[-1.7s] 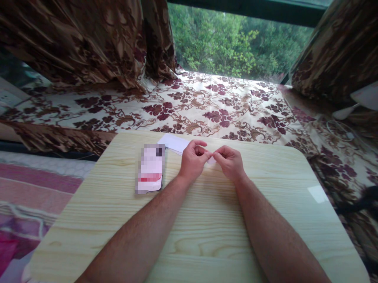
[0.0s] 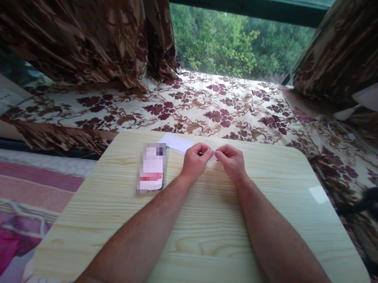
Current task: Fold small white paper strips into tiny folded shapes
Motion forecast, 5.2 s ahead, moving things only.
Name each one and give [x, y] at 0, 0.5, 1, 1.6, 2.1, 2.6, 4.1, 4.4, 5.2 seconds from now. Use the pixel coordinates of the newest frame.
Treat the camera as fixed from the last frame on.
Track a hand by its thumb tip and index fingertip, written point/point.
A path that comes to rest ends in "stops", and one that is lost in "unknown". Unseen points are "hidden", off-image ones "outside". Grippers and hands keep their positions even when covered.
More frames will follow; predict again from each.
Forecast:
small folded white paper: [213, 157] [213, 159] [212, 159] [213, 159] [213, 156] [213, 158] [211, 152] [211, 151] [212, 149]
left hand: [213, 150]/[212, 154] [212, 152]/[212, 156] [213, 153]/[211, 156] [212, 153]/[210, 157] [212, 150]/[211, 153] [213, 151]/[211, 154] [212, 153]/[211, 144] [211, 152]/[209, 144] [214, 152]/[209, 148]
right hand: [216, 152]/[216, 155] [215, 154]/[216, 157] [215, 154]/[216, 158] [214, 154]/[215, 158] [216, 152]/[215, 153] [215, 152]/[215, 155] [216, 152]/[217, 154] [216, 151]/[218, 146] [215, 152]/[217, 149]

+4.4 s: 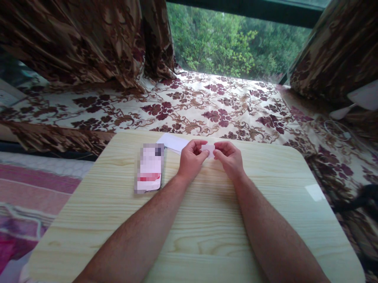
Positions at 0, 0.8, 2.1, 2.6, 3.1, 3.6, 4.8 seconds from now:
left hand: [209, 152]/[207, 143] [211, 152]/[206, 147] [210, 150]/[209, 151] [210, 152]/[211, 151] [208, 155]/[210, 152] [209, 154]/[210, 152] [212, 151]/[208, 148]

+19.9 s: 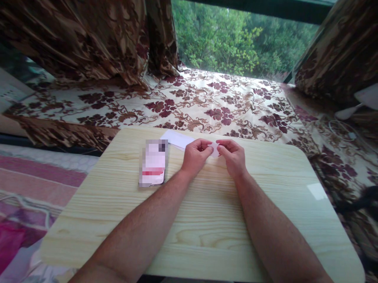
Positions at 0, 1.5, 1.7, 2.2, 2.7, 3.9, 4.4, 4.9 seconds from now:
small folded white paper: [215, 149] [214, 154] stops
right hand: [218, 146]/[217, 143] [215, 151]/[218, 149] [216, 151]/[218, 149] [216, 151]/[218, 149] [217, 150]/[220, 148] [217, 152]/[218, 149] stops

